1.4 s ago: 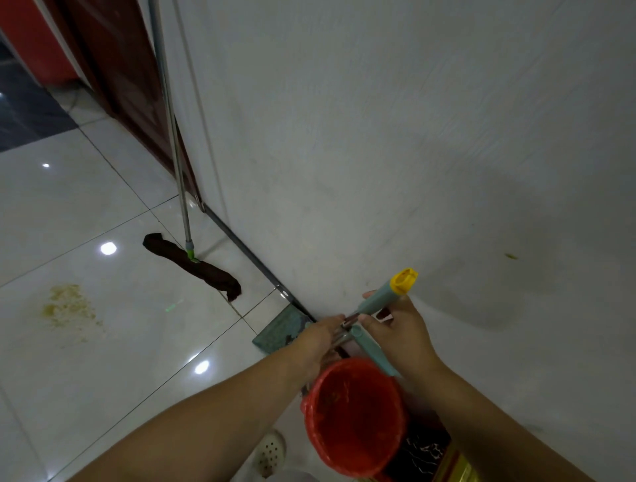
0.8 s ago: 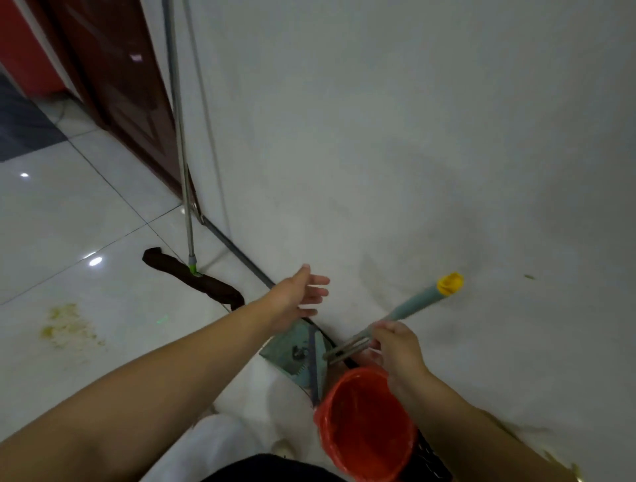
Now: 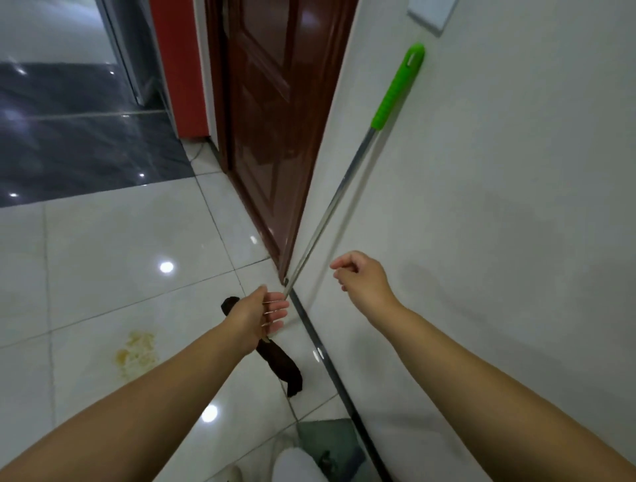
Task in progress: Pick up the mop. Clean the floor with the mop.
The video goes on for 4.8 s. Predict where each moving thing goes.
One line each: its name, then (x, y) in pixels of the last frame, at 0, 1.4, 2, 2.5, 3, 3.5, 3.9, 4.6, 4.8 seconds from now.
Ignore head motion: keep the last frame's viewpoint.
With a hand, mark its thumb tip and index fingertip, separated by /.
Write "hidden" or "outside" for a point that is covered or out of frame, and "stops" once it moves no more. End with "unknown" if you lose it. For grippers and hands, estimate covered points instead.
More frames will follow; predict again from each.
flat mop with green grip and brown cloth: (320, 229) (291, 238) (216, 272) (228, 375) outside outside outside outside (95, 457)
left hand: (264, 289)/(284, 300) (225, 280)/(247, 283) (107, 348)/(127, 360) (124, 464)/outside outside outside outside outside outside
right hand: (341, 271)/(331, 268) (335, 158)/(335, 166) (239, 217)/(249, 213) (245, 383)/(249, 376) outside outside outside outside outside

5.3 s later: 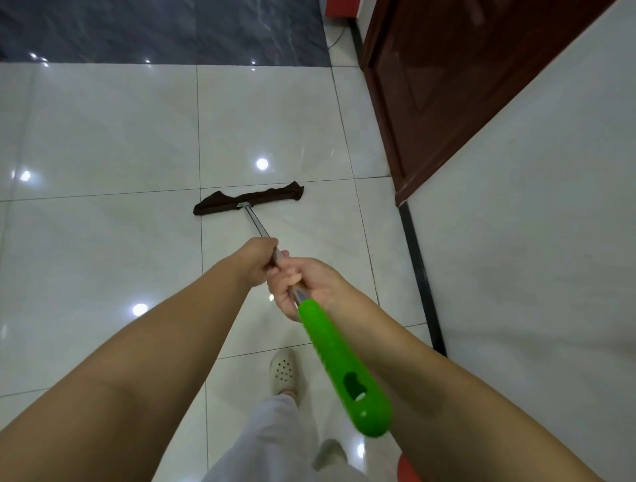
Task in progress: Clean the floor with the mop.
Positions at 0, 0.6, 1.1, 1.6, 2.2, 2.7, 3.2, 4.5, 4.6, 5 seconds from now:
flat mop with green grip and brown cloth: (265, 236) (299, 322) outside outside (326, 414) (268, 263) (234, 201) outside outside outside
left hand: (277, 242)/(283, 251) (309, 326)/(317, 341) (368, 474)/outside outside (342, 393)/(346, 400) (289, 270)/(292, 273) (250, 216)/(252, 217) (268, 476)/outside outside outside
right hand: (272, 265)/(284, 259) (316, 355)/(303, 344) outside outside outside (295, 305)/(300, 310) (246, 237)/(245, 216) outside outside outside

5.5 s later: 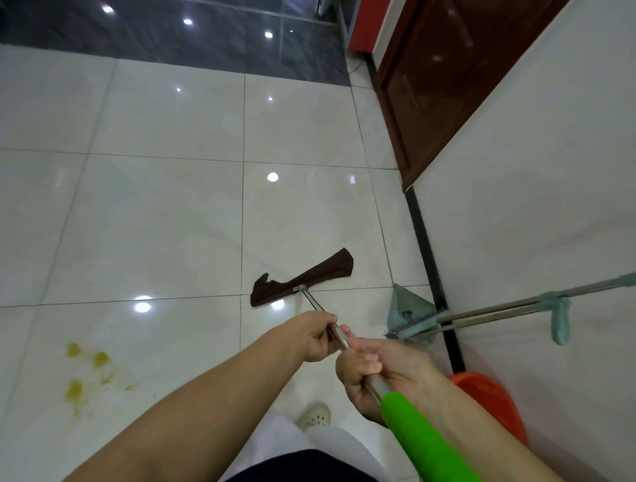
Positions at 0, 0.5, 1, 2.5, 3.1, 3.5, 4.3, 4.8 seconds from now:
flat mop with green grip and brown cloth: (320, 309) (213, 246) (226, 247) (360, 212) (363, 174) (370, 160) (331, 148) (316, 116)
left hand: (338, 319)/(339, 326) (240, 263)/(242, 270) (250, 269)/(252, 274) (375, 222)/(380, 229) (380, 184)/(386, 188) (376, 188)/(383, 190) (342, 157)/(345, 154) (326, 126)/(328, 123)
right hand: (343, 342)/(353, 325) (208, 272)/(223, 250) (239, 271)/(244, 262) unknown

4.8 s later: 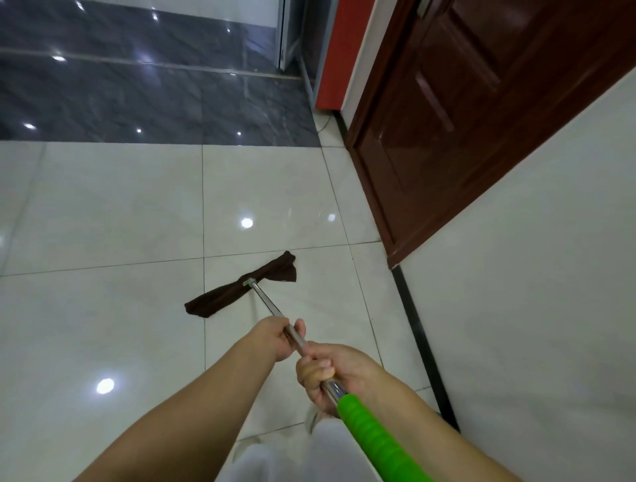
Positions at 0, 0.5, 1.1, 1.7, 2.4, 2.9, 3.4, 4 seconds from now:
flat mop with green grip and brown cloth: (276, 312) (301, 231) (287, 174) (218, 130) (191, 134) (206, 167) (166, 229) (8, 387)
left hand: (291, 324)/(294, 323) (306, 246)/(306, 247) (297, 190)/(306, 190) (244, 145)/(252, 142) (199, 149)/(202, 139) (209, 181)/(208, 170) (171, 232)/(169, 224) (36, 372)/(30, 356)

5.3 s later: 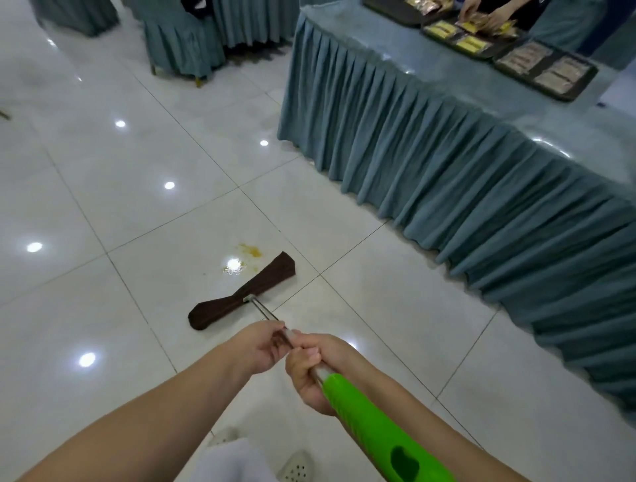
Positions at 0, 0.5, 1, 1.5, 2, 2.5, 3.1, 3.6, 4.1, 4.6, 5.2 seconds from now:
flat mop with green grip and brown cloth: (272, 319) (252, 256) (215, 192) (205, 185) (225, 223) (312, 305) (368, 351) (308, 321) (255, 240) (245, 192) (287, 195)
left hand: (284, 329)/(287, 332) (272, 274)/(276, 274) (239, 215)/(239, 213) (218, 201)/(218, 200) (236, 240)/(236, 242) (316, 316)/(322, 324) (367, 361)/(369, 368) unknown
right hand: (286, 341)/(296, 335) (273, 263)/(277, 259) (231, 191)/(235, 193) (210, 186)/(216, 184) (226, 229)/(234, 222) (321, 327)/(330, 318) (378, 378)/(388, 383) (295, 340)/(306, 335) (238, 255)/(245, 242) (246, 200)/(246, 192) (300, 191)/(304, 189)

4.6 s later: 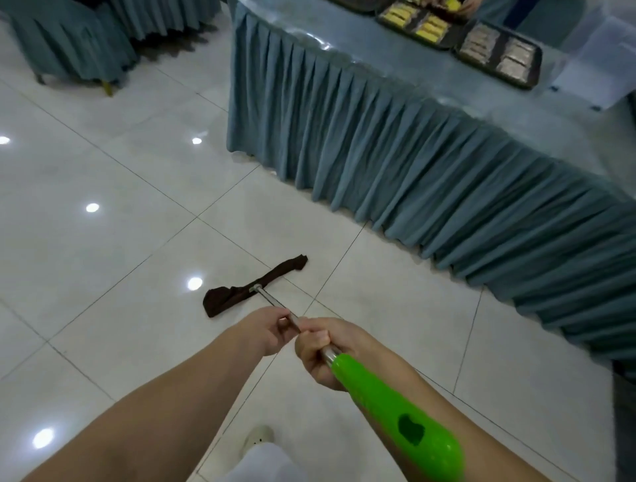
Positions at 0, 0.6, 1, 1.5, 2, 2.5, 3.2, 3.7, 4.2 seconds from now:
flat mop with green grip and brown cloth: (279, 306) (322, 284) (357, 266) (386, 250) (349, 213) (299, 176) (290, 146) (303, 138) (291, 140)
left hand: (286, 319)/(287, 324) (332, 293)/(336, 296) (374, 269)/(378, 270) (399, 252)/(409, 252) (365, 212)/(371, 211) (315, 176)/(322, 172) (298, 145)/(304, 139) (309, 131)/(316, 124) (299, 135)/(305, 129)
right hand: (297, 331)/(299, 327) (365, 304)/(358, 290) unknown

